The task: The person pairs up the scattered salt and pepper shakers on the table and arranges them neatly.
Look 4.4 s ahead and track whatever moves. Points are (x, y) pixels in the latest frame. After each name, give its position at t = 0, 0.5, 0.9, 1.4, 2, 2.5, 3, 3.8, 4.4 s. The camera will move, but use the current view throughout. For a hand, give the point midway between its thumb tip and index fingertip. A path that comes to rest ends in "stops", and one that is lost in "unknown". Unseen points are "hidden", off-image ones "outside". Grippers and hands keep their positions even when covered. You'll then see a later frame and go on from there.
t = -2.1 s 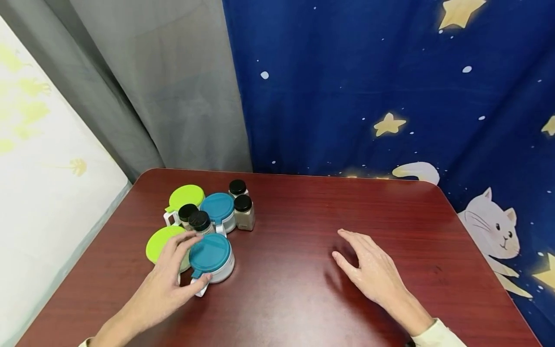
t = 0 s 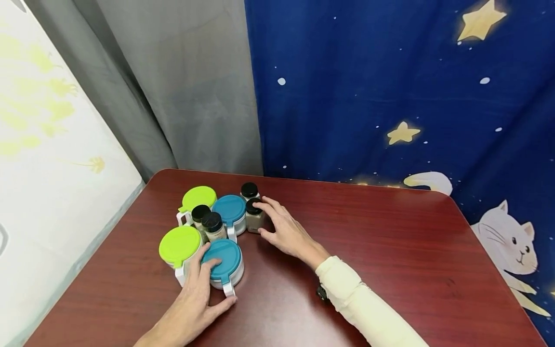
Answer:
blue-lidded seasoning pot: (224, 263) (222, 263) (222, 263) (223, 264) (222, 263) (222, 263) (225, 267) (239, 263) (247, 258)
black-capped square glass shaker: (254, 216) (257, 224) (258, 224) (255, 235) (249, 244) (250, 248) (255, 251) (273, 252) (289, 248)
left hand: (222, 279) (215, 271) (216, 268) (217, 271) (217, 270) (218, 269) (223, 273) (234, 271) (241, 263)
right hand: (251, 217) (252, 219) (253, 220) (250, 232) (242, 242) (243, 245) (250, 248) (267, 249) (284, 246)

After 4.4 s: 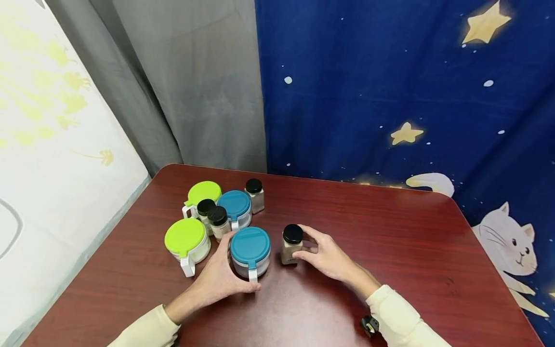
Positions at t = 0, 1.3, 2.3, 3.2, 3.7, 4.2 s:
blue-lidded seasoning pot: (251, 252) (282, 246) (301, 234) (315, 225) (326, 219) hidden
black-capped square glass shaker: (291, 244) (319, 244) (337, 239) (353, 227) (357, 224) (362, 224)
left hand: (245, 257) (276, 253) (296, 239) (310, 231) (321, 223) unknown
right hand: (287, 242) (316, 243) (333, 237) (348, 225) (353, 221) (358, 222)

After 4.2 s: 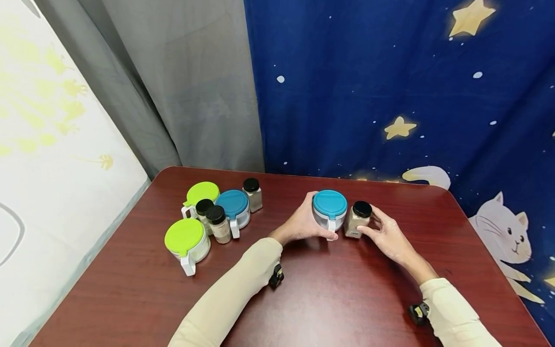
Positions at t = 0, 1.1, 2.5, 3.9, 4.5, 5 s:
blue-lidded seasoning pot: hidden (339, 206) (350, 205) (369, 208) (377, 209) (377, 208)
black-capped square glass shaker: (358, 219) (371, 210) (373, 206) (393, 209) (400, 210) (400, 209)
right hand: (355, 216) (368, 207) (371, 203) (389, 207) (397, 209) (412, 202)

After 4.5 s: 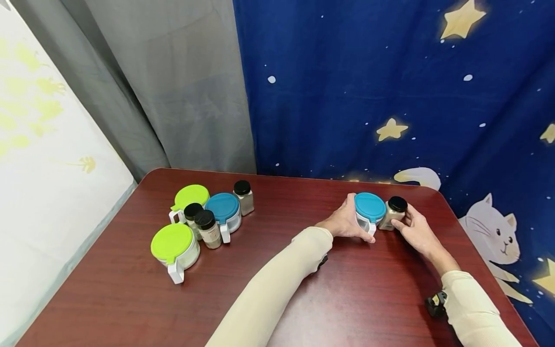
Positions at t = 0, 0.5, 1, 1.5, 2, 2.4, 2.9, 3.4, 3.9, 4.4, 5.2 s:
left hand: (363, 217) (366, 209) (360, 199) (352, 200) (350, 202) (342, 204) (326, 211) (311, 217) (297, 221) (276, 242) (234, 258)
right hand: (389, 211) (404, 204) (410, 195) (410, 197) (397, 199) (383, 206) (371, 216) (359, 223) (343, 234) (333, 242) (314, 248)

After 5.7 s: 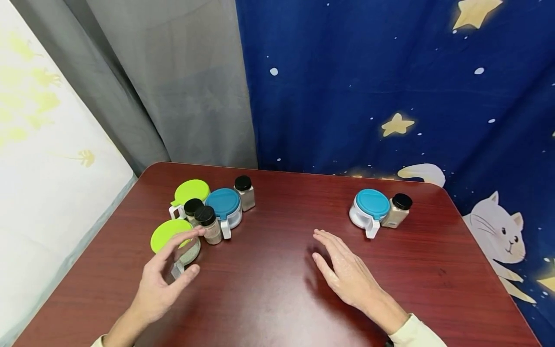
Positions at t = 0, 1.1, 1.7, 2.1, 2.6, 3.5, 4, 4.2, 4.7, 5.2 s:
green-lidded seasoning pot: (175, 242) (175, 242) (175, 242) (175, 242) (175, 243) (175, 251) (180, 254) stops
black-capped round glass shaker: (209, 225) (209, 225) (209, 225) (209, 225) (210, 227) (215, 245) (212, 246) (211, 247) (212, 243) (220, 243)
left hand: (191, 251) (139, 236) (155, 244) (160, 247) (168, 250) (168, 256) (176, 259) stops
right hand: (308, 246) (252, 231) (218, 221) (210, 220) (204, 226) (202, 245) (206, 249) (203, 250) (202, 246) (209, 246)

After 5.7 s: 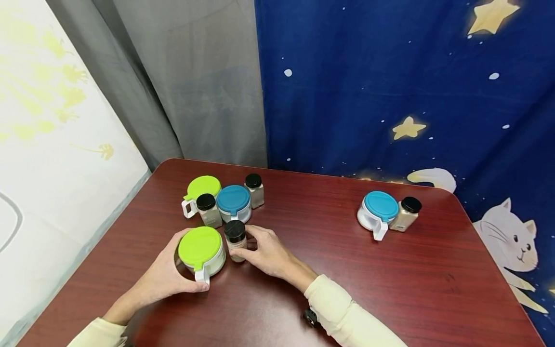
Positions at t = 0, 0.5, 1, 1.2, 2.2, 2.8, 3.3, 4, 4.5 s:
green-lidded seasoning pot: (202, 252) (210, 253) (222, 253) (229, 254) (255, 254) (262, 253) (266, 255) (269, 254) (277, 253)
black-capped round glass shaker: (237, 240) (240, 244) (252, 245) (259, 244) (286, 250) (294, 249) (298, 251) (300, 250) (309, 250)
left hand: (197, 256) (205, 256) (217, 258) (224, 258) (251, 260) (258, 259) (263, 261) (265, 261) (273, 259)
right hand: (226, 242) (229, 247) (241, 247) (247, 246) (274, 253) (282, 253) (286, 253) (289, 255) (298, 254)

